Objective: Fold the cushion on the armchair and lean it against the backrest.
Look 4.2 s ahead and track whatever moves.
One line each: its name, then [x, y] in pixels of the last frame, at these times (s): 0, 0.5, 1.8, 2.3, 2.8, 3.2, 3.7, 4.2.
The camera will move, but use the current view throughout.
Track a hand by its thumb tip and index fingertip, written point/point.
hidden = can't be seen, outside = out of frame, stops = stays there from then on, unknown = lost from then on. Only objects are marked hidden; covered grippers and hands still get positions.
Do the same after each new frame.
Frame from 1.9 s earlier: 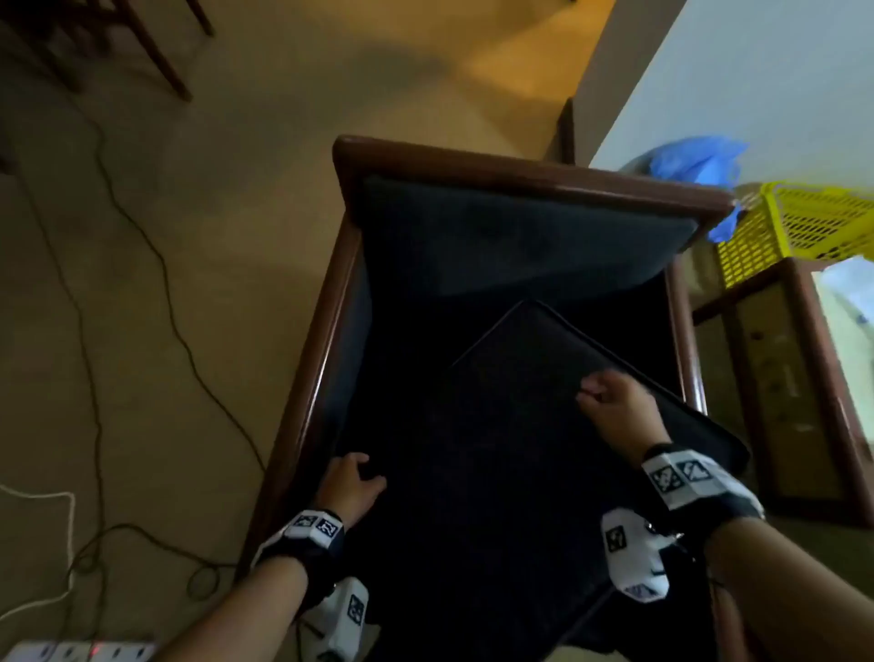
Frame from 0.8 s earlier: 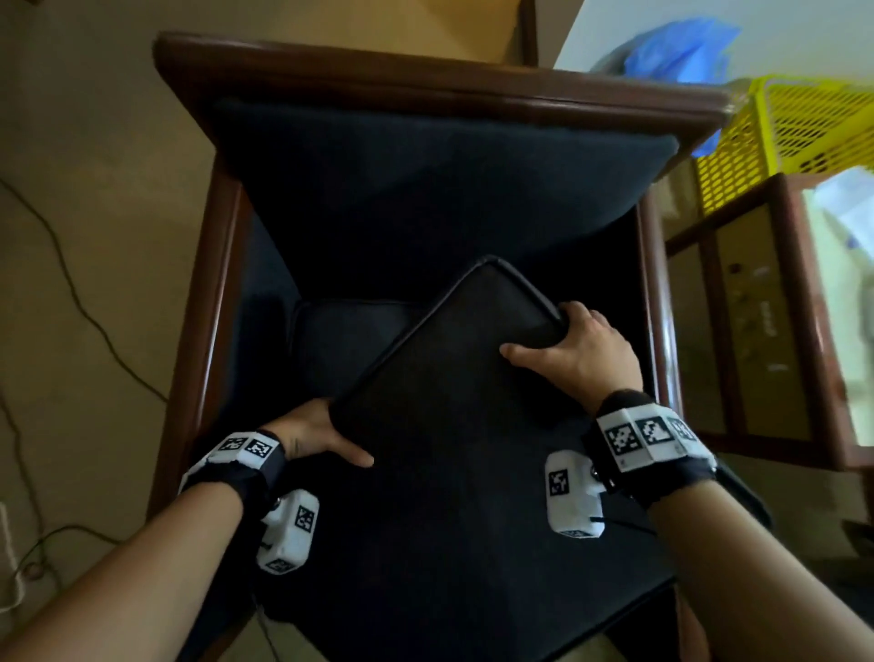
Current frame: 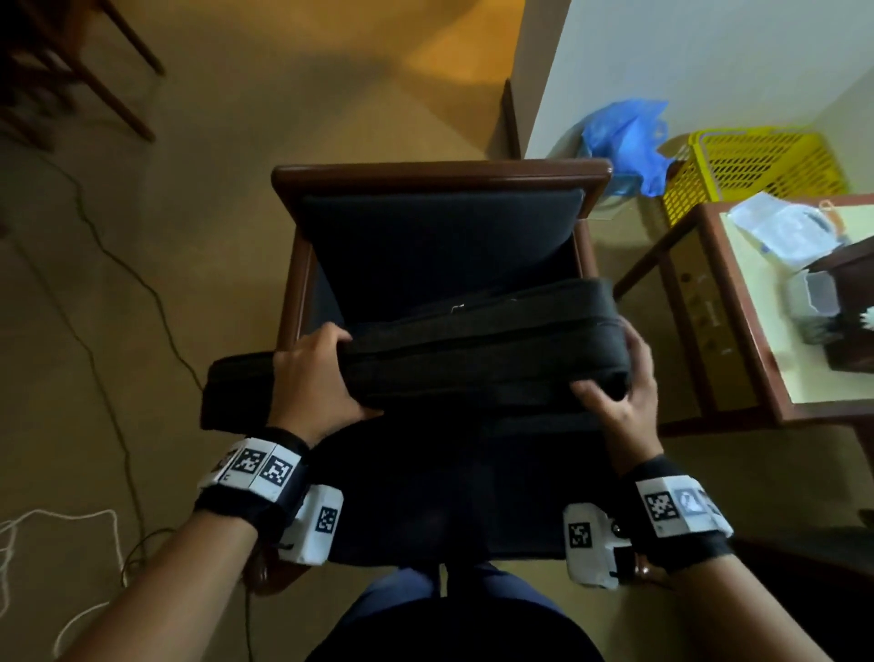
dark grey square cushion: [444, 382] [447, 393] [414, 374] [372, 363] [381, 379] [392, 344] [433, 376] [506, 379]
left hand: [384, 413]/[351, 351] [442, 419]/[422, 351] [360, 366]/[360, 260] [427, 383]/[421, 258] [280, 389]/[278, 300] [256, 317]/[261, 226] [372, 388]/[381, 303] [435, 401]/[414, 275]
right hand: [569, 370]/[610, 311] [545, 394]/[588, 337] [469, 398]/[510, 312] [434, 393]/[476, 297] [467, 416]/[511, 322] [526, 379]/[577, 297] [475, 329]/[499, 290] [619, 328]/[619, 308]

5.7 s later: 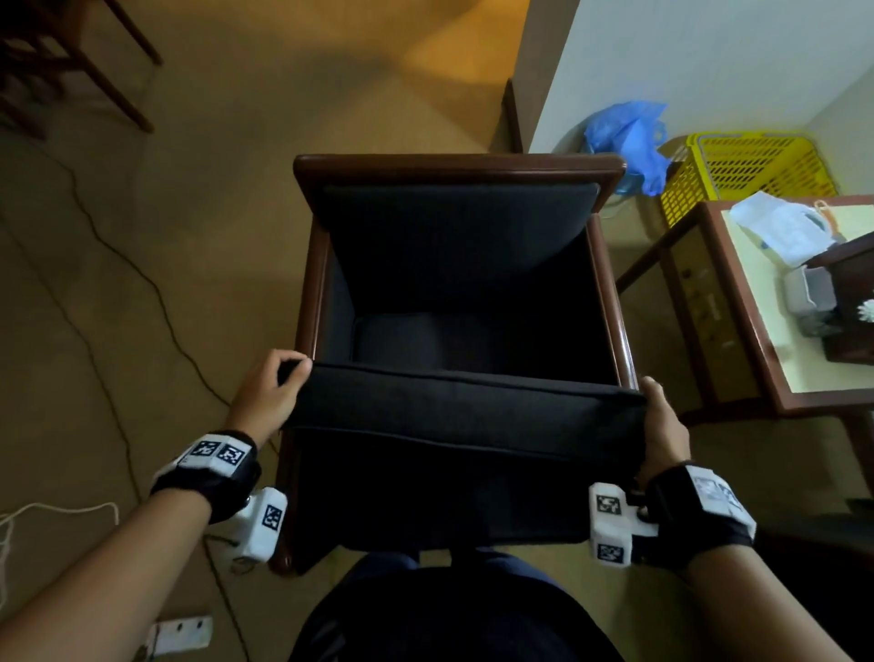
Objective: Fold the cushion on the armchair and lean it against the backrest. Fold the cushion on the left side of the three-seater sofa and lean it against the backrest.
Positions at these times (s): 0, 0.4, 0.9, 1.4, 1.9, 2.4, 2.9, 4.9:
dark grey square cushion: [464, 426] [461, 443] [468, 340] [463, 341] [468, 239] [468, 235] [449, 248] hidden
left hand: [311, 361]/[306, 364] [310, 393]/[319, 411] [302, 308]/[313, 317] [341, 360]/[338, 364] [343, 225]/[333, 222] [352, 239]/[328, 224] unknown
right hand: [645, 370]/[634, 408] [633, 410]/[639, 430] [641, 304]/[648, 321] [603, 334]/[625, 374] [591, 226]/[625, 233] [586, 272]/[600, 240] unknown

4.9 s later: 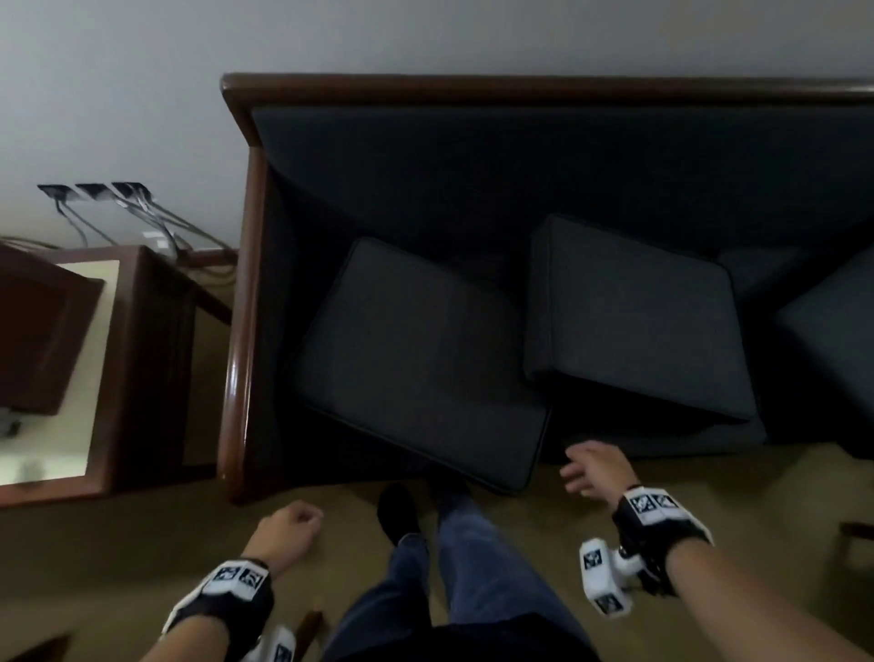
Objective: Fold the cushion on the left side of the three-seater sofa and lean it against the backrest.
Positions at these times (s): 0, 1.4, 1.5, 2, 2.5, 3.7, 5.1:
dark grey square cushion: [423, 362] [431, 325] [431, 326] [430, 335] [428, 336] [435, 291] [410, 292]
dark grey square cushion: [635, 321] [660, 304] [661, 303] [671, 291] stops
left hand: [320, 522]/[325, 522] [346, 374]/[347, 394] [340, 381]/[331, 398] [339, 288]/[324, 296] [346, 304]/[318, 304] [239, 262]/[263, 284] [267, 289]/[276, 300]
right hand: [567, 450]/[564, 458] [607, 351]/[593, 362] [594, 353]/[589, 369] [537, 348]/[547, 380] [540, 361]/[540, 380] [623, 329]/[600, 314] [358, 329]/[365, 267]

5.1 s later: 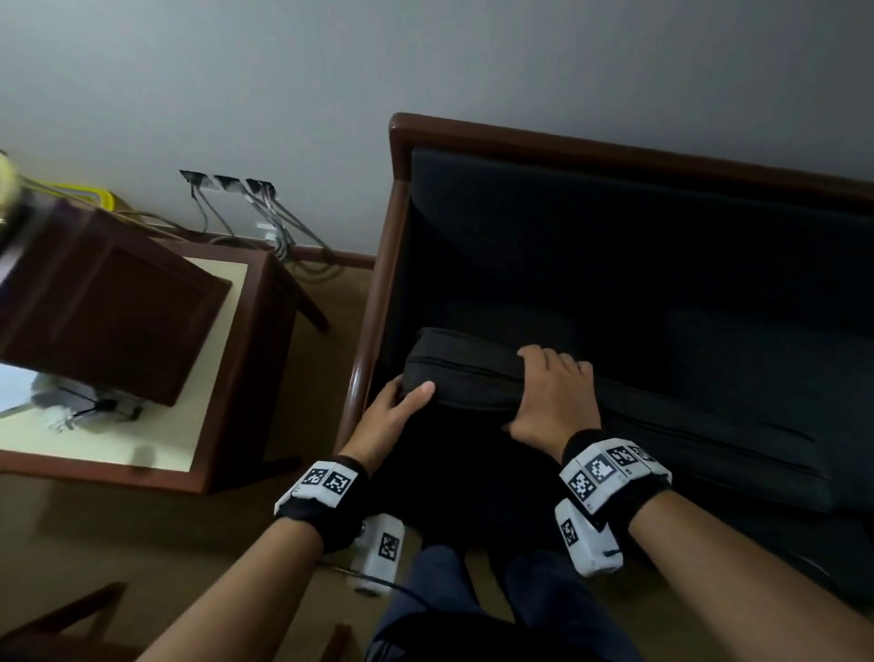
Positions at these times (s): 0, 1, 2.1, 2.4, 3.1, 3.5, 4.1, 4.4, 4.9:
dark grey square cushion: [601, 430] [530, 354] [615, 362] [595, 357] [626, 414] [602, 409] [535, 310] [523, 331] [537, 257]
left hand: [437, 381]/[425, 373] [651, 403]/[643, 277] [633, 415]/[590, 313] [746, 412]/[724, 270] [472, 362]/[444, 368] [486, 367]/[492, 384] [433, 245]/[427, 254] [436, 264]/[407, 279] [462, 222]/[438, 202]
right hand: [503, 422]/[519, 357] [718, 410]/[816, 294] [771, 416]/[824, 327] [759, 421]/[794, 315] outside outside [795, 307]/[795, 302] [721, 307]/[725, 320] [742, 241]/[743, 239]

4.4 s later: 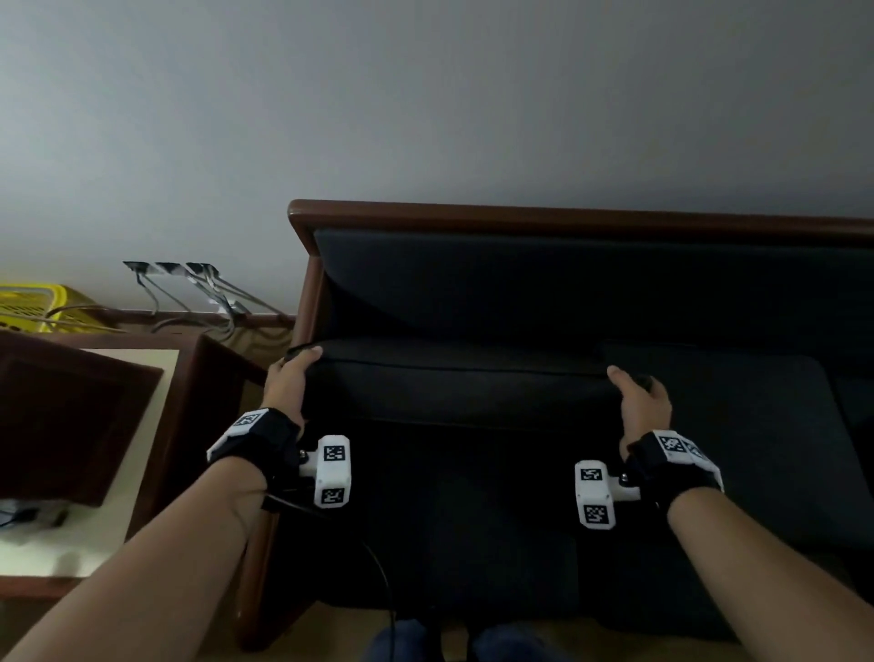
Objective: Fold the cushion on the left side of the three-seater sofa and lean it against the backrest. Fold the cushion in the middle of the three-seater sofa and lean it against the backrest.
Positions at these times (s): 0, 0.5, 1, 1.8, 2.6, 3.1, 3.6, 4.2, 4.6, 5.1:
dark grey square cushion: [462, 385] [464, 311] [413, 299] stops
dark grey square cushion: [737, 437] [737, 437] [737, 437] [737, 437] [737, 437] [737, 437] [723, 438] [804, 441] [871, 477] outside
left hand: [324, 347]/[312, 358] [341, 306]/[321, 287] unknown
right hand: [606, 362]/[625, 369] [612, 296]/[621, 290] unknown

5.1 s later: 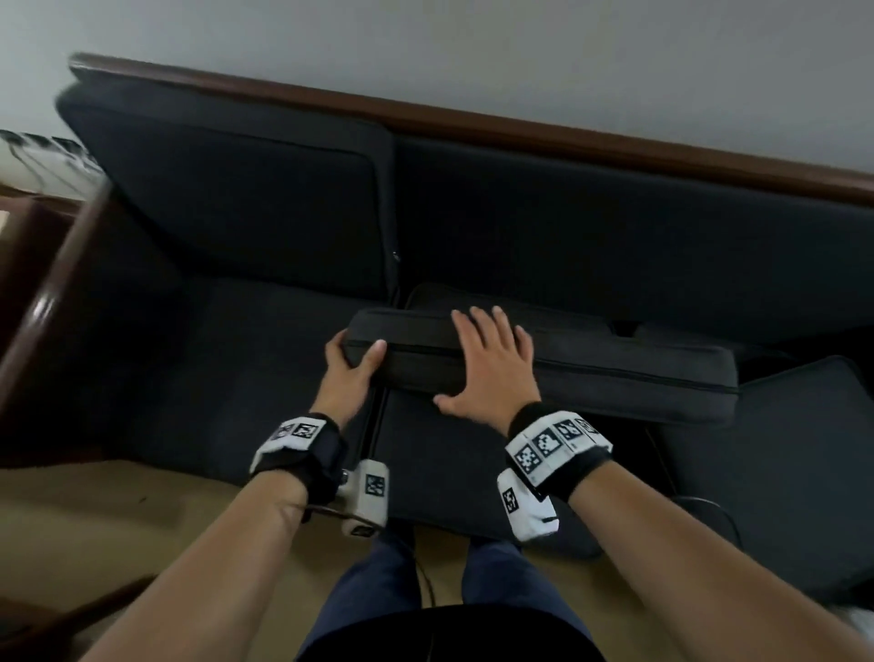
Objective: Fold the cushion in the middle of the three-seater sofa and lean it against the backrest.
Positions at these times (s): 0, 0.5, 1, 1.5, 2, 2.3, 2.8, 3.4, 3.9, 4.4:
dark grey square cushion: [539, 366] [536, 404] [365, 348] [452, 380] [478, 383] [556, 424] [594, 448] [407, 400] [448, 415] [447, 426]
left hand: [385, 337]/[353, 329] [332, 412]/[318, 376] [318, 366]/[300, 229] [510, 423]/[498, 310] [388, 370]/[348, 248] [499, 436]/[491, 288] [524, 470]/[534, 344] [508, 458]/[513, 381] [303, 367]/[294, 351] [287, 353]/[269, 353]
right hand: [439, 395]/[463, 307] [422, 417]/[420, 351] [423, 403]/[481, 292] [511, 432]/[545, 320] [574, 445]/[618, 341] [538, 447]/[587, 316] [617, 516]/[683, 384] [601, 399]/[595, 375] [613, 394]/[619, 406] [615, 431]/[612, 441]

